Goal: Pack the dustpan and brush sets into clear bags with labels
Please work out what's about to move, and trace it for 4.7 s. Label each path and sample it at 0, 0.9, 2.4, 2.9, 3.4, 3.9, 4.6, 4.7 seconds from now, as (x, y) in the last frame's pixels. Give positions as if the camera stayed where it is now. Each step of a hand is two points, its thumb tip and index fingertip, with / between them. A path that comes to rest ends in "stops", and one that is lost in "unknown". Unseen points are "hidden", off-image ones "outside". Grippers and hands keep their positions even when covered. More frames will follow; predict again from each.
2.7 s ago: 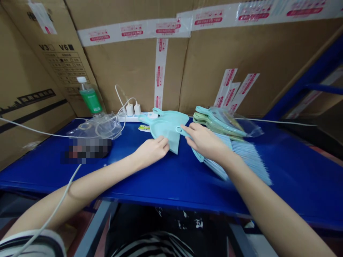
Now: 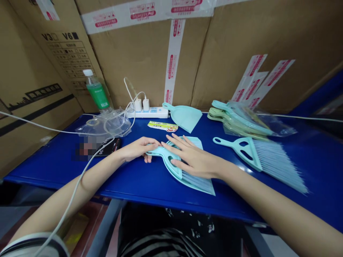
light blue dustpan: (185, 166) (186, 167) (177, 168) stops
light blue hand brush: (181, 161) (181, 162) (172, 163) stops
yellow printed label card: (162, 126) (162, 126) (160, 126) (160, 124) (174, 138) (188, 162) (189, 168) (190, 168)
left hand: (163, 147)/(162, 151) (165, 147)/(162, 151) (155, 157)/(148, 161) (155, 157)/(148, 161) (157, 157)/(150, 161) stops
right hand: (169, 163)/(159, 145) (168, 161)/(158, 143) (175, 128)/(172, 132) (169, 128)/(172, 131) (187, 142)/(179, 145) (190, 166)/(179, 156) (191, 188)/(177, 146) (189, 186)/(177, 146)

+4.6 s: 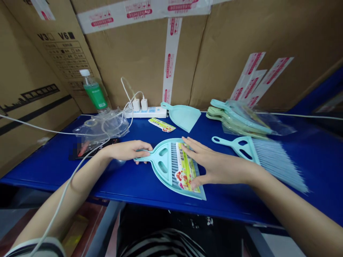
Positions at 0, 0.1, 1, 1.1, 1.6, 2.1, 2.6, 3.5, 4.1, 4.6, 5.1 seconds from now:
light blue dustpan: (176, 168) (176, 168) (176, 168) (176, 169) (176, 171) (176, 171) (179, 170) (180, 166) (181, 164) (192, 149) (190, 148)
light blue hand brush: (171, 164) (171, 164) (171, 164) (171, 165) (171, 167) (171, 167) (173, 166) (174, 162) (175, 161) (186, 145) (184, 145)
yellow printed label card: (186, 168) (187, 168) (187, 168) (187, 168) (187, 170) (188, 170) (190, 172) (187, 167) (190, 165) (202, 148) (197, 147)
clear plastic bag: (103, 126) (103, 126) (103, 126) (103, 126) (103, 126) (103, 126) (100, 126) (100, 127) (108, 127) (115, 131) (107, 133)
left hand: (154, 156)/(149, 162) (154, 156)/(149, 162) (154, 156)/(148, 162) (155, 157)/(148, 162) (153, 159)/(148, 164) (126, 137)/(125, 133) (118, 142)/(126, 138) (126, 138)/(125, 138) (133, 139)/(132, 143) (140, 148)/(137, 155) unknown
right hand: (189, 188)/(175, 146) (187, 186)/(175, 145) (186, 181)/(178, 144) (188, 179)/(180, 143) (184, 151)/(179, 140) (182, 141)/(178, 145) (186, 140)/(183, 145) (185, 145)/(181, 136) (187, 152)/(180, 142) (200, 136)/(190, 125) (198, 136)/(191, 127)

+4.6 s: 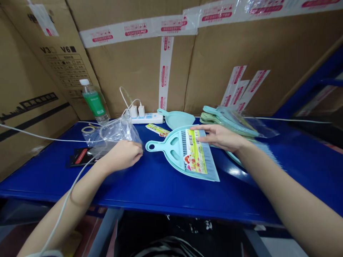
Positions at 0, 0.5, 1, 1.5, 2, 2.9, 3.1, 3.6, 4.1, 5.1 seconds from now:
light blue dustpan: (188, 153) (186, 152) (183, 155) (182, 156) (182, 156) (188, 146) (189, 145) (192, 150) stops
light blue hand brush: (182, 149) (181, 150) (178, 153) (178, 154) (177, 153) (183, 143) (184, 142) (186, 148) stops
yellow printed label card: (196, 151) (192, 151) (190, 154) (190, 156) (189, 156) (195, 144) (196, 143) (198, 148) stops
clear plastic bag: (114, 137) (106, 139) (99, 141) (92, 141) (94, 148) (130, 147) (134, 146) (141, 151) stops
right hand: (194, 140)/(186, 131) (192, 141)/(186, 132) (188, 144)/(183, 136) (185, 141)/(183, 137) (186, 147)/(183, 140) (194, 135)/(190, 125) (195, 134)/(190, 123) (195, 139)/(189, 130) (194, 142)/(189, 133) (195, 142)/(189, 132)

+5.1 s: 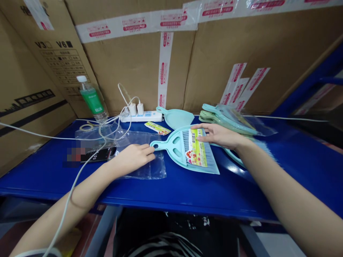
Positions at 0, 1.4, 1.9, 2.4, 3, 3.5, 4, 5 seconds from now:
light blue dustpan: (190, 149) (173, 155) (174, 155) (172, 155) (157, 154) (150, 152) (153, 154) (158, 166)
light blue hand brush: (184, 147) (169, 152) (169, 151) (168, 152) (153, 151) (147, 150) (150, 151) (156, 159)
yellow printed label card: (197, 148) (182, 153) (183, 153) (179, 156) (164, 154) (157, 154) (160, 155) (162, 168)
clear plastic bag: (138, 151) (147, 154) (148, 152) (148, 154) (154, 157) (154, 157) (155, 158) (161, 174)
left hand: (147, 156)/(148, 160) (122, 136)/(124, 138) (131, 141)/(133, 148) (133, 146)/(135, 150) (123, 139)/(123, 144) (115, 139)/(119, 141) (119, 141)/(126, 142) (127, 139)/(135, 136)
right hand: (193, 140)/(187, 130) (180, 145)/(176, 134) (182, 144)/(176, 132) (178, 146)/(175, 134) (177, 149)/(175, 140) (178, 148)/(175, 141) (181, 143)/(175, 139) (189, 156)/(179, 151)

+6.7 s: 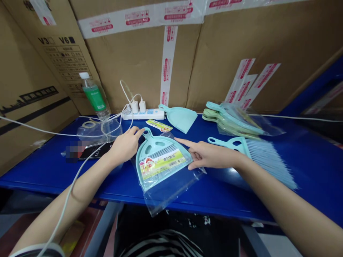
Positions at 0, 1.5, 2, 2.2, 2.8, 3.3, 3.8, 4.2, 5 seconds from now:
light blue dustpan: (161, 158) (161, 159) (160, 159) (160, 158) (162, 160) (164, 161) (171, 161) (176, 162) (177, 161)
light blue hand brush: (160, 152) (160, 153) (159, 153) (159, 153) (161, 154) (163, 155) (170, 155) (175, 157) (176, 154)
yellow printed label card: (162, 163) (162, 164) (162, 166) (162, 165) (161, 167) (167, 168) (174, 169) (177, 170) (176, 168)
clear plastic bag: (165, 171) (165, 171) (165, 171) (164, 170) (165, 172) (167, 174) (174, 176) (178, 170) (177, 164)
left hand: (135, 139)/(143, 130) (142, 141)/(143, 140) (141, 142)/(146, 139) (141, 142)/(148, 139) (146, 145)/(153, 143) (155, 207)/(153, 184) (145, 212)/(162, 195) (145, 181)/(147, 186) (154, 173)/(149, 178)
right hand: (186, 167)/(172, 139) (184, 165)/(171, 139) (187, 166)/(169, 140) (187, 166)/(170, 141) (182, 159)/(170, 144) (182, 159)/(170, 139) (192, 159)/(180, 134) (192, 163)/(182, 138) (186, 142)/(186, 145)

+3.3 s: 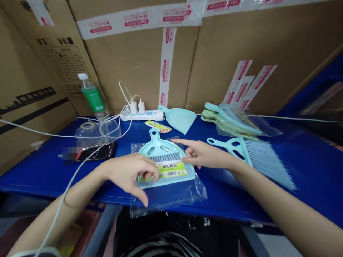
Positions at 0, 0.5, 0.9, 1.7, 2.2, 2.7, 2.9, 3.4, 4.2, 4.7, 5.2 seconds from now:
light blue dustpan: (163, 163) (170, 163) (175, 164) (176, 162) (177, 160) (175, 160) stops
light blue hand brush: (162, 156) (169, 156) (174, 158) (175, 156) (176, 154) (174, 153) stops
yellow printed label card: (166, 170) (173, 170) (176, 172) (175, 169) (176, 167) (175, 166) stops
clear plastic bag: (166, 176) (173, 178) (177, 172) (176, 166) (178, 165) (177, 162) stops
left hand: (154, 210)/(152, 186) (144, 216)/(161, 197) (144, 184)/(145, 189) (153, 175)/(148, 180) (157, 171)/(153, 174) (157, 166)/(154, 170) (158, 166)/(155, 171) (157, 165)/(153, 169) (154, 160)/(163, 160) (154, 160)/(161, 159) (153, 162)/(161, 163)
right hand: (181, 160)/(169, 141) (191, 161)/(179, 136) (191, 165)/(181, 139) (185, 144)/(185, 146) (182, 149)/(185, 150) (186, 169)/(193, 175) (187, 168)/(194, 174) (184, 169)/(193, 170) (184, 169)/(191, 169) (186, 168)/(190, 169) (190, 167)/(189, 168)

